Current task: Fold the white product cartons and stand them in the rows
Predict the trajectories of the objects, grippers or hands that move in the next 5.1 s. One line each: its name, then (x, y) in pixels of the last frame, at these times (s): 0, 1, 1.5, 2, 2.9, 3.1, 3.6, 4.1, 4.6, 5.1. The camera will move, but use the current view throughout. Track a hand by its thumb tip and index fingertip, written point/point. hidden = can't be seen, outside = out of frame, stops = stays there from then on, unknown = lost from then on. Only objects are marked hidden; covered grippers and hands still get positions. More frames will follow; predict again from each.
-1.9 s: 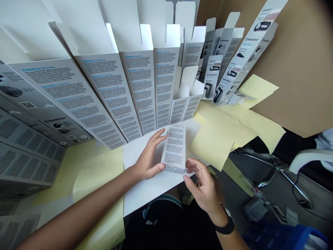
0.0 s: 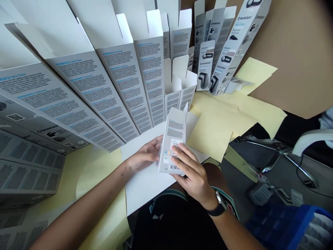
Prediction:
white printed product carton: (174, 141) (175, 147) (219, 85) (195, 35) (185, 42) (186, 43) (188, 48) (176, 58) (173, 63) (173, 65)
left hand: (161, 160)/(170, 137) (167, 166)/(163, 134) (168, 158)/(159, 132) (167, 156)/(165, 136) (166, 156)/(167, 138) (166, 157)/(168, 139) (166, 157)/(170, 141) stops
right hand: (172, 169)/(171, 156) (189, 175)/(198, 143) (197, 124)/(196, 108) (188, 51)/(189, 35) (180, 60)/(179, 44) (180, 61)/(178, 47) (183, 64)/(181, 54) (172, 72)/(172, 50) (166, 88)/(177, 41) (165, 92)/(177, 54)

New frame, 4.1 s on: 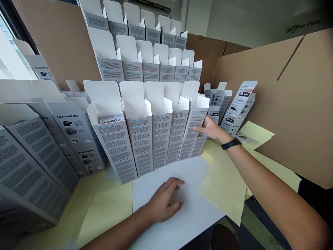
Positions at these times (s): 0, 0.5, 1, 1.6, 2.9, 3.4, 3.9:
left hand: (180, 204)/(184, 186) (180, 204)/(185, 186) (180, 205)/(185, 188) (179, 205)/(185, 194) (182, 196)/(189, 199) outside outside
right hand: (193, 128)/(193, 113) (186, 136)/(197, 110) (184, 139)/(196, 116) (202, 136)/(219, 117) unknown

